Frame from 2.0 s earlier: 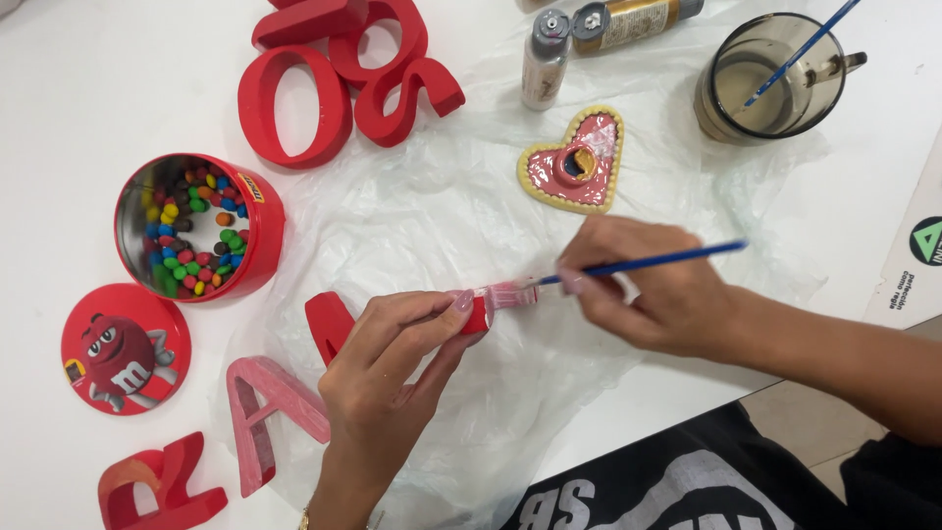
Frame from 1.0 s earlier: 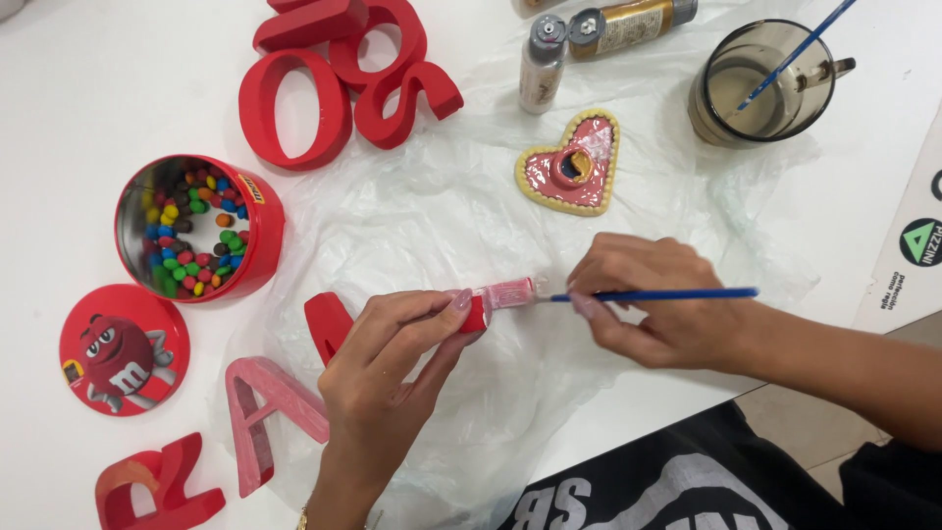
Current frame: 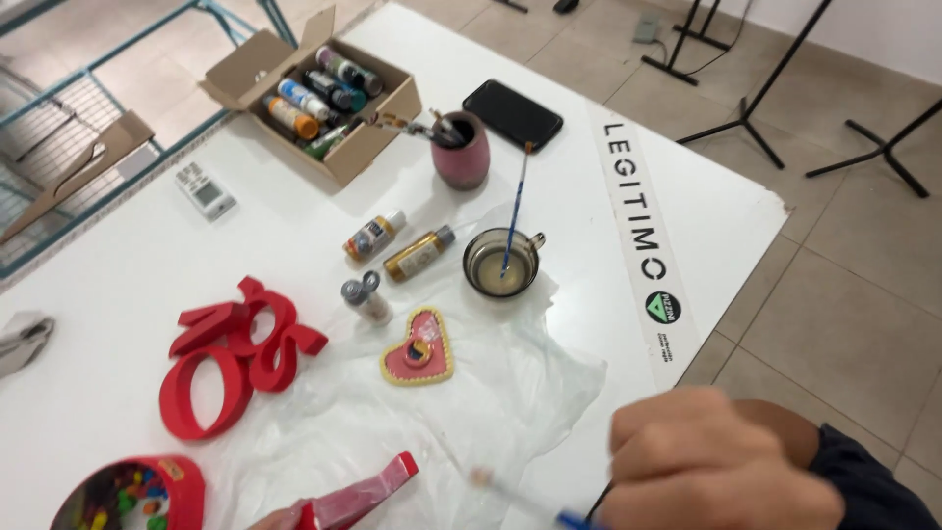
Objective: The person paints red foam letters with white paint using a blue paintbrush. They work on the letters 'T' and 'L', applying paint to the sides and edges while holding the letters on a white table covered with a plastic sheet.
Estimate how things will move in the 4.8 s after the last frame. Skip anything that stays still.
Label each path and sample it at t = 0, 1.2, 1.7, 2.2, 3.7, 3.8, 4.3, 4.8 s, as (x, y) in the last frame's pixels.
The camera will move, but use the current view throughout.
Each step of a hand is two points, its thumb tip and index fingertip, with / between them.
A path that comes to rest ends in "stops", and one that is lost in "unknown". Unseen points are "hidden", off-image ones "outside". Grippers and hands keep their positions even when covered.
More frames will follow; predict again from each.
red foam letter T: (358, 496) (391, 529) outside outside outside outside outside outside
blue paintbrush: (567, 518) (510, 419) (400, 423) (405, 425) (347, 434) (348, 456) (358, 438) (388, 452)
left hand: (356, 472)/(324, 436) outside/(325, 510) outside outside outside stops
right hand: (591, 510)/outside (500, 428)/(475, 430) (387, 444)/(384, 471) (390, 450)/(384, 465) (335, 474)/(354, 491) (334, 496)/(359, 519) (346, 469)/(364, 491) (374, 493)/(374, 519)

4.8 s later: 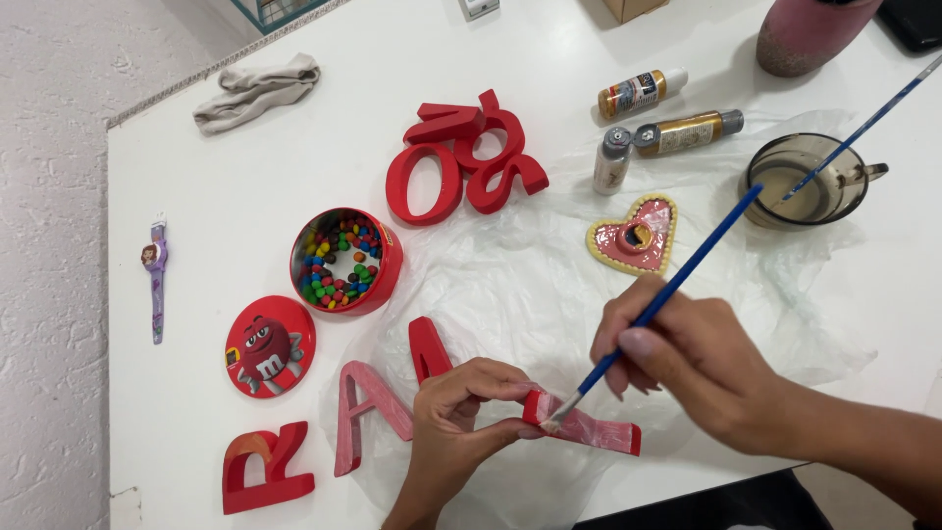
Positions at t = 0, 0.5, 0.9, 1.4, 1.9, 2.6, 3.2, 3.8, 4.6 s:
blue paintbrush: (653, 305) (678, 297) (683, 309) (687, 308) (683, 319) (699, 335) (690, 345) (688, 345) (693, 326)
left hand: (543, 431)/(524, 395) (535, 423)/(517, 390) (532, 420)/(514, 385) (531, 424)/(511, 387) (530, 421)/(510, 387) (528, 421)/(509, 387) stops
right hand: (630, 334)/(602, 357) (653, 315)/(623, 326) (668, 326)/(641, 340) (670, 318)/(645, 332) (665, 334)/(643, 349) (678, 350)/(656, 365) (674, 356)/(649, 375) (674, 354)/(650, 375) (679, 335)/(658, 354)

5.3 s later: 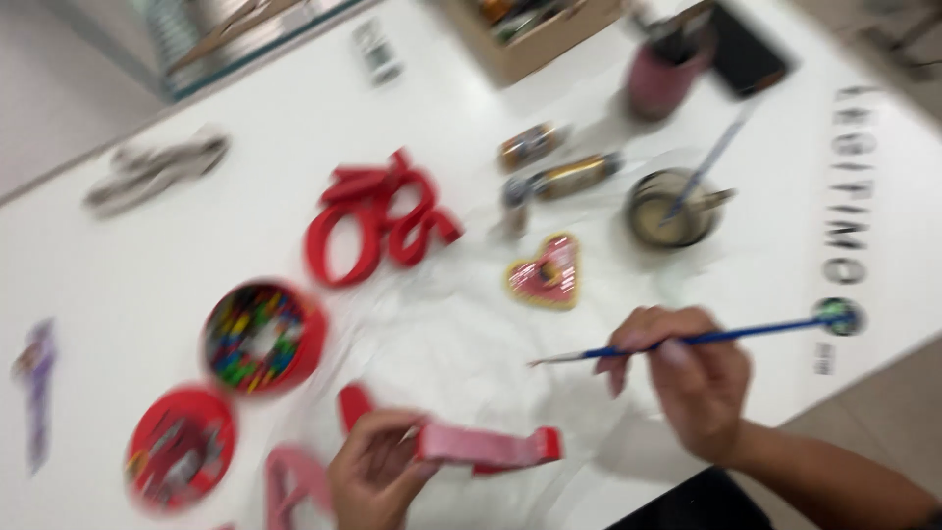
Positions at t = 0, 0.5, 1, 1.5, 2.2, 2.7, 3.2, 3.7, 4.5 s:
red foam letter T: (489, 446) (449, 410) (413, 378) (454, 377) (454, 392) (453, 396) (465, 393) (490, 406) (480, 384)
blue paintbrush: (692, 340) (762, 367) (729, 437) (600, 418) (639, 390) (669, 401) (704, 385) (691, 343) (577, 313)
right hand: (666, 348)/(636, 342) (726, 370)/(698, 361) (693, 435)/(682, 424) (562, 431)/(544, 430) (587, 392)/(575, 383) (607, 395)/(598, 388) (651, 361)/(649, 359) (646, 350)/(625, 349) (559, 335)/(554, 357)

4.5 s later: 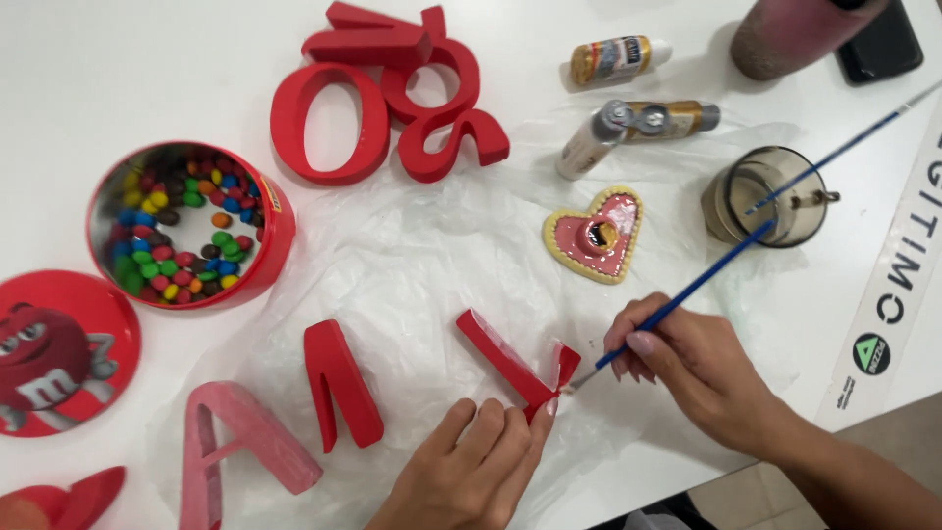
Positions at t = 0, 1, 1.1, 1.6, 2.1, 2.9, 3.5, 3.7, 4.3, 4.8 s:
red foam letter T: (515, 368) (510, 361) (510, 360) (509, 360) (509, 358) (535, 368) (532, 366) (525, 364) (507, 360) (531, 351)
blue paintbrush: (665, 309) (653, 273) (646, 290) (682, 298) (677, 274) (572, 252) (573, 227) (572, 253) (717, 338) (787, 430)
left hand: (532, 424)/(547, 408) (532, 402)/(514, 417) (530, 401)/(513, 418) (521, 404)/(517, 408) (523, 409)/(520, 410) (524, 420)/(542, 435) (536, 415)/(536, 434) (540, 412)/(525, 429) (494, 429)/(509, 422) (529, 412)/(510, 385)
right hand: (639, 332)/(611, 351) (619, 302)/(605, 315) (612, 315)/(599, 328) (649, 317)/(631, 327) (648, 301)/(632, 309) (548, 307)/(558, 321) (550, 280)/(560, 291) (550, 298)/(559, 309) (693, 342)/(683, 328) (758, 429)/(730, 411)

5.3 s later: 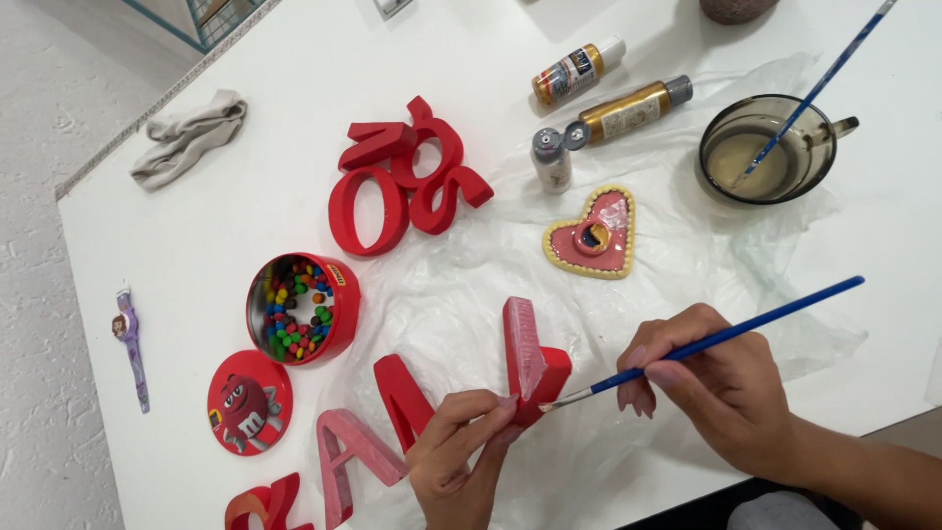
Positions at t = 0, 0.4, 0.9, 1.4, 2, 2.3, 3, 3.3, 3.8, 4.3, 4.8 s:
red foam letter T: (528, 364) (515, 369) (498, 375) (486, 377) (485, 375) (470, 367) (495, 355) (502, 352) (510, 347) (497, 348) (488, 353)
blue paintbrush: (704, 343) (714, 450) (598, 479) (606, 471) (683, 443) (750, 431) (727, 238) (717, 250) (707, 205) (581, 315) (531, 370)
left hand: (518, 421)/(510, 404) (512, 425)/(498, 408) (501, 430)/(480, 410) (495, 433)/(472, 415) (493, 435)/(468, 424) (496, 428)/(478, 427) (507, 416)/(495, 400) (510, 410)/(498, 395) (523, 411)/(505, 393) (501, 411)/(496, 406) (486, 412)/(493, 405)
right hand: (659, 365)/(639, 361) (686, 440)/(648, 424) (602, 499)/(589, 475) (616, 507)/(596, 475) (654, 432)/(605, 420) (748, 417)/(706, 411) (676, 247)/(649, 237) (681, 242)/(675, 229) (656, 211)/(657, 200) (532, 336)/(520, 328) (488, 356)/(485, 353)

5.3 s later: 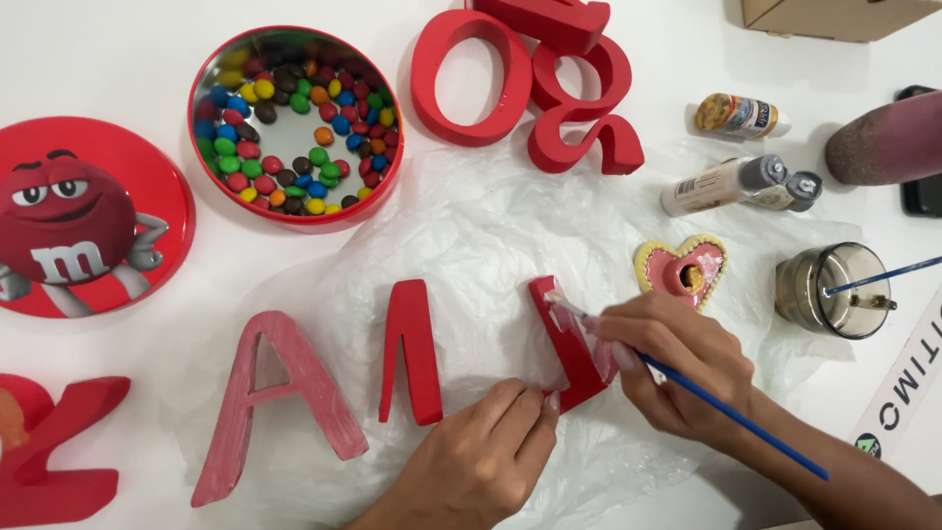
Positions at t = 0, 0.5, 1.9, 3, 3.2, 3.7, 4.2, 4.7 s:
blue paintbrush: (686, 384) (706, 388) (691, 350) (702, 423) (709, 442) (681, 465) (696, 455) (690, 486)
right hand: (626, 341)/(599, 331) (628, 338)/(600, 329) (614, 310)/(591, 306) (641, 376)/(611, 361) (663, 398)/(629, 383) (657, 434)/(624, 411) (670, 427)/(635, 402) (678, 468)/(646, 435)

